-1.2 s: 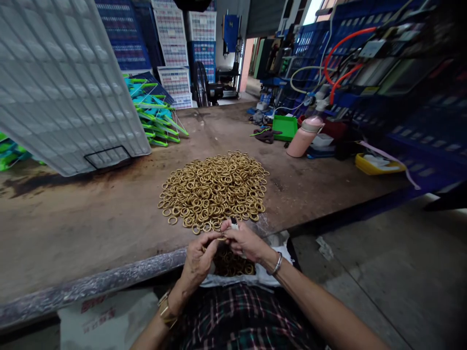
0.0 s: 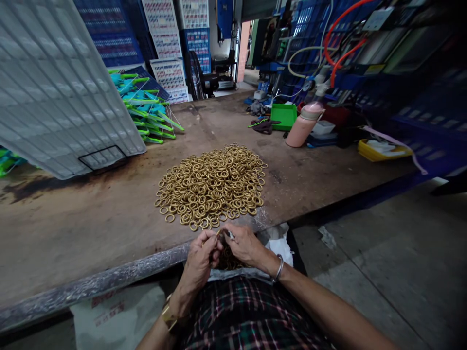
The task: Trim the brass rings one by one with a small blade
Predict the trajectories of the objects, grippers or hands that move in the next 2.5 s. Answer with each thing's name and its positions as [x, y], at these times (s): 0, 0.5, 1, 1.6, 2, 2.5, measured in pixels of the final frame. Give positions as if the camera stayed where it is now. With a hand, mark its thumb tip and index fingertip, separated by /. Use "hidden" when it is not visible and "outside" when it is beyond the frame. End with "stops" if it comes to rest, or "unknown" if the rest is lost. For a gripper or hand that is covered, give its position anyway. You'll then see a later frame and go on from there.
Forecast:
small blade: [230, 234] [226, 240] [221, 228] [227, 223] stops
handful of brass rings: hidden hidden [211, 266] [200, 261] [200, 241] [202, 245]
left hand: [218, 235]/[217, 240] [219, 237]/[219, 247] [217, 245]/[220, 257] [210, 241]/[207, 241] [213, 230]/[216, 228] [215, 234]/[217, 239]
right hand: [226, 235]/[220, 236] [231, 244]/[221, 239] [223, 232]/[218, 223] [222, 223]/[218, 224] [219, 231]/[221, 235] [218, 229]/[222, 233]

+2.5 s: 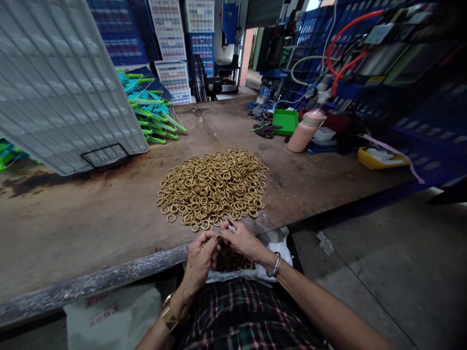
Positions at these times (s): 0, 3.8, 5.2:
small blade: [231, 226] [232, 241] [227, 244]
left hand: [217, 235]/[218, 241] [225, 243]/[223, 249] [220, 241]/[221, 249]
right hand: [219, 230]/[223, 234] [226, 238]/[225, 243] [231, 249]/[223, 246]

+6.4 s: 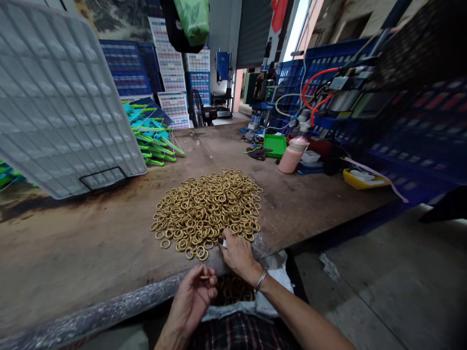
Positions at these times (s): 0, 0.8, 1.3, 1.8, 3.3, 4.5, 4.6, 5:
small blade: [223, 242] [228, 254] [225, 255] [227, 260] [215, 270] [211, 251] stops
handful of brass rings: [204, 277] hidden hidden hidden hidden [195, 290] [196, 290] [199, 290]
brass ring: hidden [215, 258] [215, 262] [215, 262] [208, 269] hidden hidden hidden
left hand: [205, 265]/[206, 272] [214, 259]/[215, 266] [215, 263]/[215, 269] [212, 263]/[211, 271] [207, 271]/[208, 280] [200, 264]/[200, 273] [202, 263]/[202, 271] [207, 263]/[205, 274]
right hand: [225, 247]/[224, 238] [218, 253]/[217, 259] [215, 254]/[215, 262] [220, 259]/[217, 265] [220, 271]/[214, 266] [218, 252]/[212, 247] [218, 252]/[212, 247] [221, 253]/[214, 243]

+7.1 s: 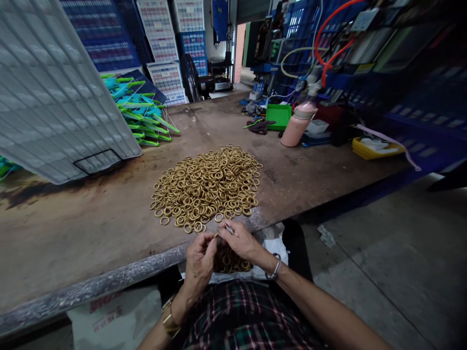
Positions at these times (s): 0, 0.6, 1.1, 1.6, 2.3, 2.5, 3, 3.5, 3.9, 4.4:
small blade: [229, 229] [228, 235] [221, 241] [224, 232] [222, 222] [229, 218] [222, 228] [220, 228] [217, 238] [218, 226]
brass ring: [217, 235] [217, 240] [215, 239] [222, 250] hidden hidden hidden hidden hidden hidden
brass ring: hidden hidden hidden hidden hidden [214, 225] [210, 235] [212, 236] [210, 236] [213, 242]
left hand: [217, 239]/[219, 241] [217, 240]/[217, 252] [215, 239]/[216, 250] [220, 247]/[221, 260] [201, 233]/[201, 238] [204, 230]/[205, 230] [211, 238]/[213, 244] [210, 237]/[212, 243] [209, 235]/[210, 243] [213, 242]/[212, 253]
right hand: [219, 230]/[222, 238] [218, 235]/[220, 243] [224, 244]/[218, 244] [228, 238]/[221, 232] [225, 222]/[220, 221] [217, 220]/[218, 225] [210, 227]/[214, 234] [212, 225]/[213, 235] [220, 242]/[215, 239] [224, 231]/[219, 227]

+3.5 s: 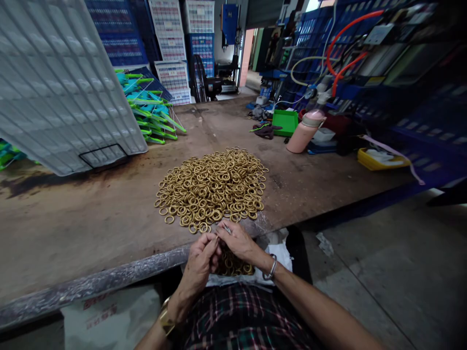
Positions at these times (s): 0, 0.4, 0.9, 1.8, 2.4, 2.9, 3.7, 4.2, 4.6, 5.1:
small blade: [227, 229] [221, 240] [223, 228] [224, 223] [226, 231] [224, 231] [226, 231] [219, 239] stops
left hand: [217, 238]/[218, 245] [216, 237]/[216, 245] [221, 244]/[218, 255] [207, 234]/[205, 237] [209, 234]/[211, 242] [211, 238]/[212, 246] [210, 239]/[211, 244] [210, 237]/[211, 246] [210, 237]/[211, 244] [212, 240]/[211, 251]
right hand: [218, 227]/[219, 236] [225, 244]/[219, 240] [229, 233]/[223, 229] [220, 224]/[218, 222] [214, 229]/[216, 239] [214, 235]/[214, 238] [220, 231]/[213, 232] [225, 243]/[215, 241] [224, 242]/[215, 238] [223, 241]/[216, 237]

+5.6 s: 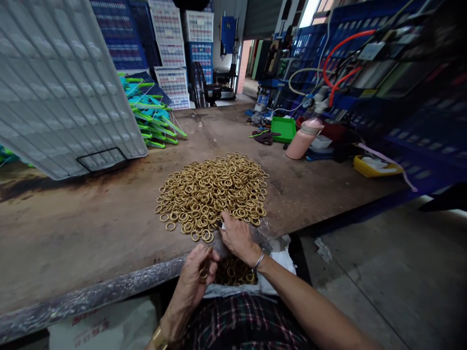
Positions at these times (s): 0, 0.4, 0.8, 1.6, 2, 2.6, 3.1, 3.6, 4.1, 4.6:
small blade: [222, 226] [224, 223] [232, 223] [230, 235] [225, 244] [224, 247] [223, 229] [223, 228] [230, 237] [230, 234]
brass ring: hidden hidden [208, 236] [221, 240] [221, 240] [222, 241] hidden hidden hidden hidden
left hand: [209, 246]/[213, 255] [209, 245]/[207, 248] [210, 238]/[208, 236] [221, 241]/[220, 248] [220, 240]/[219, 248] [223, 247]/[221, 258] [211, 243]/[211, 247] [209, 240]/[206, 247] [215, 237]/[215, 245] [218, 239]/[220, 246]
right hand: [224, 228]/[221, 220] [226, 226]/[223, 219] [225, 223]/[223, 222] [222, 232]/[223, 239] [229, 247]/[222, 243] [231, 247]/[223, 239] [226, 233]/[223, 225] [228, 233]/[223, 226] [220, 235]/[218, 239] [219, 234]/[220, 241]

